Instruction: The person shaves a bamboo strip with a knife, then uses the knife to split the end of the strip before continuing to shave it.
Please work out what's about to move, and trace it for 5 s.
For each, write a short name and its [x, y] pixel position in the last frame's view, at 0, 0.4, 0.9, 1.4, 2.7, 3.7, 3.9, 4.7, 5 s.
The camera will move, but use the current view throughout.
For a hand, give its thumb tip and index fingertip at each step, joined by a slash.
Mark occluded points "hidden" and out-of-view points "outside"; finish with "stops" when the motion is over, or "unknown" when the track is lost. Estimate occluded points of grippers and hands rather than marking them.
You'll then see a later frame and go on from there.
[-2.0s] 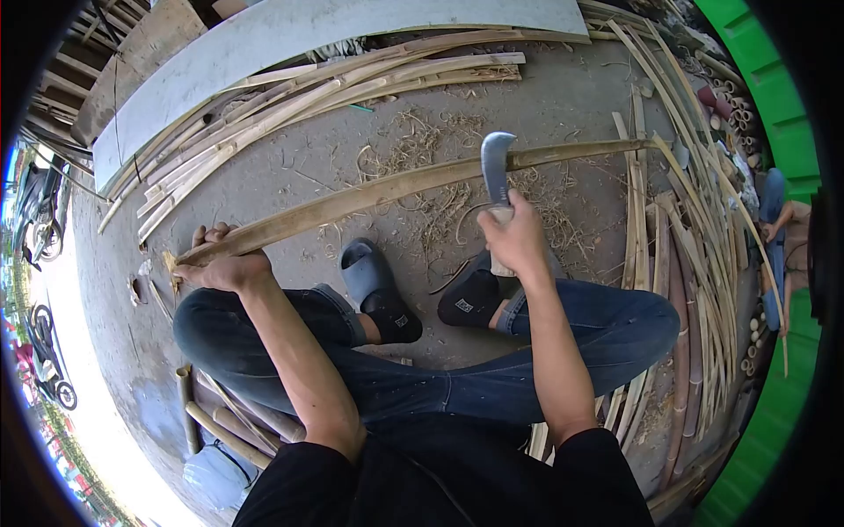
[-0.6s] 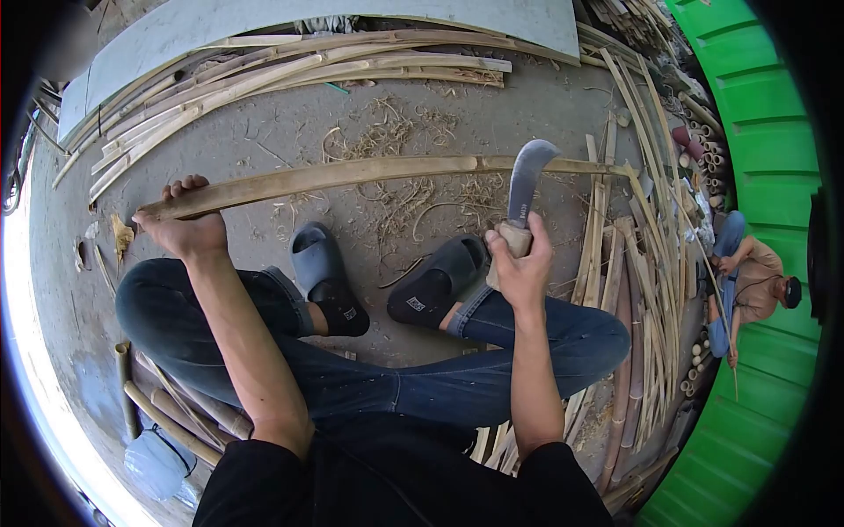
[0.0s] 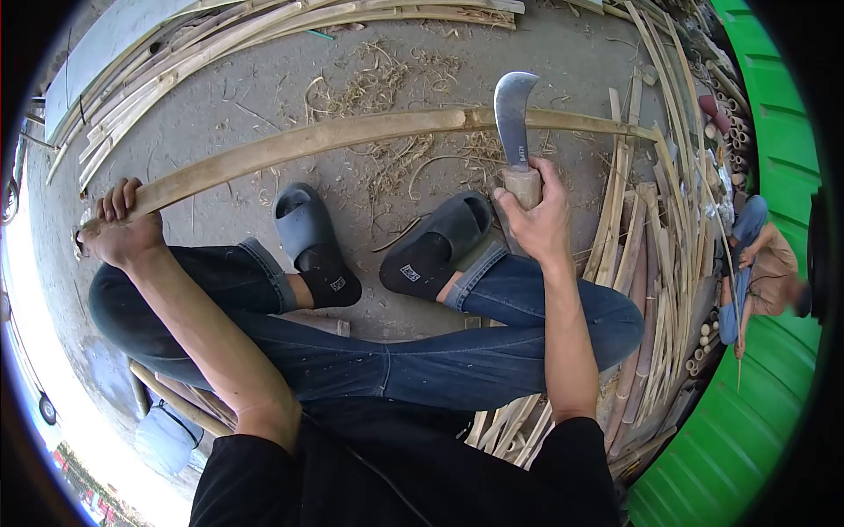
long flat bamboo strip: [402, 124] [397, 122] [401, 130] [402, 124] [410, 126] [379, 131] [385, 128] [367, 133] [382, 129]
curved knife with wooden handle: [517, 152] [519, 153] [468, 171] [506, 160] [559, 189] [534, 157] [533, 153] [477, 167] [480, 176]
left hand: [84, 222]/[103, 216] [88, 226]/[108, 211] [96, 223]/[114, 215] [91, 221]/[112, 215] [83, 242]/[107, 222] [91, 241]/[116, 214] [90, 238]/[114, 215] [96, 228]/[127, 201] [100, 232]/[129, 207]
right hand: [503, 188]/[526, 159] [511, 197]/[533, 164] [468, 217]/[489, 194] [499, 201]/[521, 182] [534, 230]/[563, 211] [513, 191]/[530, 179] [518, 185]/[535, 173] [473, 214]/[487, 201] [477, 220]/[491, 205]

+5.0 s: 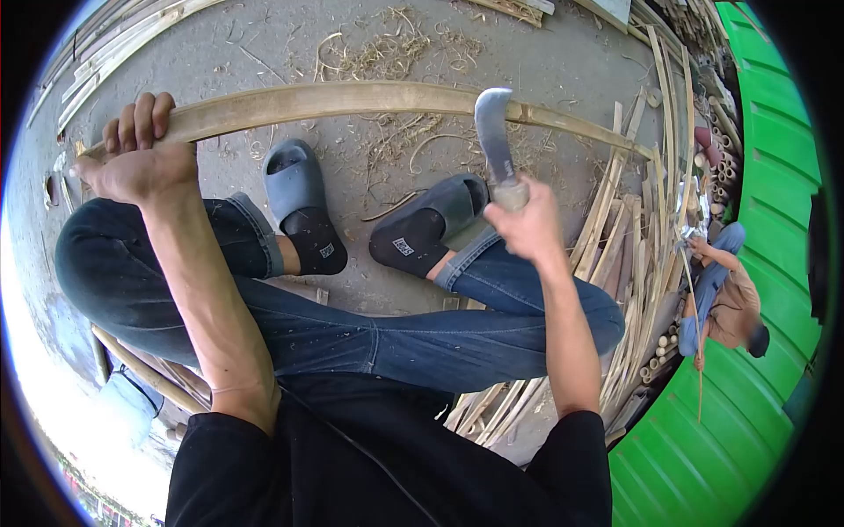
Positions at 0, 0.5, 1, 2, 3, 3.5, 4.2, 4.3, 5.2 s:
long flat bamboo strip: [415, 96] [415, 98] [444, 99] [462, 78] [458, 98] [445, 103] [445, 99] [443, 101] [436, 97]
curved knife with wooden handle: [500, 162] [489, 149] [528, 148] [565, 156] [552, 141] [537, 142] [558, 133] [535, 142] [536, 140]
left hand: [75, 173]/[115, 143] [72, 175]/[109, 145] [74, 181]/[119, 140] [69, 151]/[118, 75] [68, 203]/[106, 141] [74, 203]/[118, 141] [82, 192]/[123, 135] stops
right hand: [492, 205]/[505, 192] [480, 187]/[493, 179] [497, 177]/[501, 176] [534, 171]/[538, 173] [532, 176]/[553, 163] [520, 174]/[532, 166] [532, 159]/[538, 157] [516, 170]/[524, 168] [512, 166]/[515, 165]

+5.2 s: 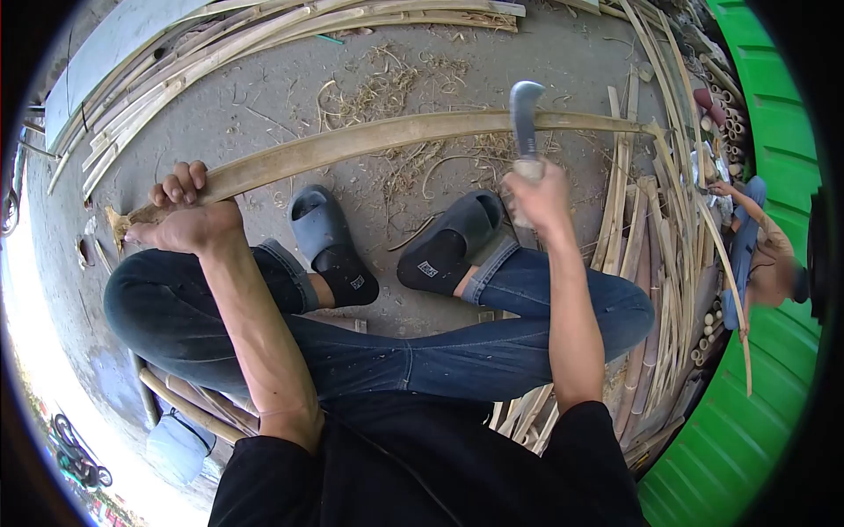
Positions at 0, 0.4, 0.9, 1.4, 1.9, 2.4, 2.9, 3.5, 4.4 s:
long flat bamboo strip: [422, 126] [448, 124] [430, 122] [426, 125] [430, 125] [425, 126] [434, 130] [445, 124] [443, 137]
curved knife with wooden handle: [526, 145] [418, 149] [548, 185] [540, 149] [519, 153] [527, 153] [475, 152] [551, 177] [501, 172]
left hand: [128, 248]/[160, 199] [131, 243]/[162, 190] [132, 239]/[163, 184] [133, 238]/[166, 184] [134, 240]/[164, 190] [133, 235]/[162, 191] [147, 238]/[180, 189] [139, 238]/[172, 186] [141, 260]/[179, 203]
right hand: [509, 175]/[513, 173] [399, 205]/[418, 181] [542, 217]/[556, 201] [520, 173]/[534, 170] [508, 179]/[527, 167] [509, 179]/[530, 168] [460, 188]/[471, 179] [539, 207]/[559, 188] [503, 192]/[518, 175]

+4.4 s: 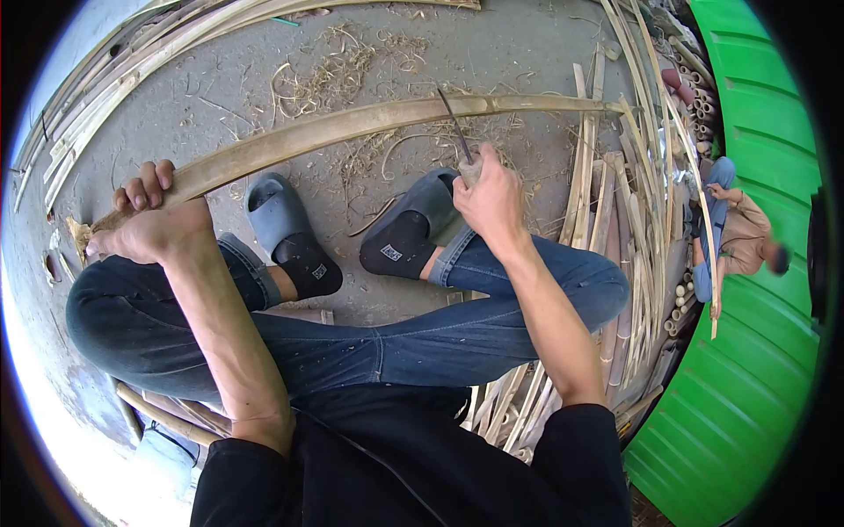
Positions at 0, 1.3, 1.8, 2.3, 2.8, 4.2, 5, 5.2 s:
long flat bamboo strip: [402, 113] [444, 106] [461, 101] [445, 103] [447, 100] [453, 98] [446, 90] [444, 94]
curved knife with wooden handle: [464, 148] [491, 148] [521, 140] [506, 125] [516, 126] [589, 108] [508, 123] [562, 113]
left hand: [96, 271]/[128, 204] [96, 263]/[141, 192] [83, 277]/[124, 207] [88, 270]/[129, 199] [87, 269]/[128, 209] [77, 266]/[125, 209] [83, 258]/[114, 168] [83, 265]/[115, 193]
right hand: [467, 168]/[482, 150] [491, 178]/[517, 158] [514, 175]/[524, 163] [504, 155]/[506, 160] [523, 164]/[526, 166] [594, 136]/[598, 137] [519, 151]/[530, 134] [559, 132]/[570, 122]

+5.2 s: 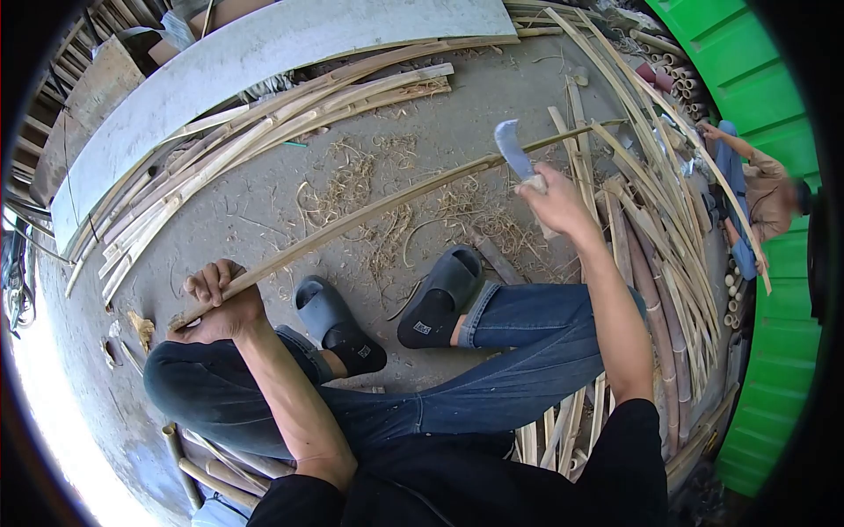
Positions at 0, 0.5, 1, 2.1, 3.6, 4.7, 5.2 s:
long flat bamboo strip: [415, 191] [410, 195] [397, 196] [394, 204] [392, 205] [362, 214] [346, 210]
curved knife with wooden handle: [522, 169] [510, 196] [467, 200] [494, 192] [472, 218] [447, 216] [412, 230]
left hand: [166, 338]/[192, 291] [165, 337]/[192, 287] [169, 329]/[202, 291] [163, 345]/[194, 299] [157, 349]/[187, 303] [160, 338]/[191, 298] [152, 321]/[168, 256]
right hand: [521, 187]/[534, 172] [491, 211]/[505, 208] [455, 220]/[469, 215] [486, 211]/[506, 196] [449, 242]/[467, 236] [428, 242]/[445, 232] [398, 259]/[417, 250]

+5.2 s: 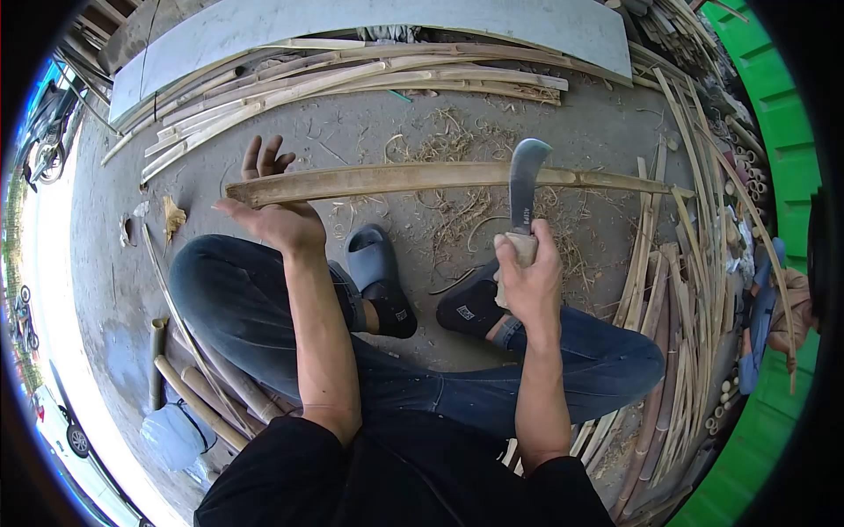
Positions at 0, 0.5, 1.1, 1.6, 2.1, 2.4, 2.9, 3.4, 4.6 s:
long flat bamboo strip: [468, 174] [472, 174] [459, 165] [550, 84] hidden hidden [332, 105] [372, 178] [336, 161]
curved knife with wooden handle: [521, 217] [542, 250] [552, 234] [632, 142] hidden hidden [620, 204] [507, 197] [591, 188]
left hand: [214, 206]/[258, 146] [223, 201]/[262, 161] [291, 164]/[286, 129] unknown
right hand: [500, 238]/[516, 237] [530, 271]/[547, 252] [531, 242]/[539, 240] [607, 168]/[649, 157] unknown

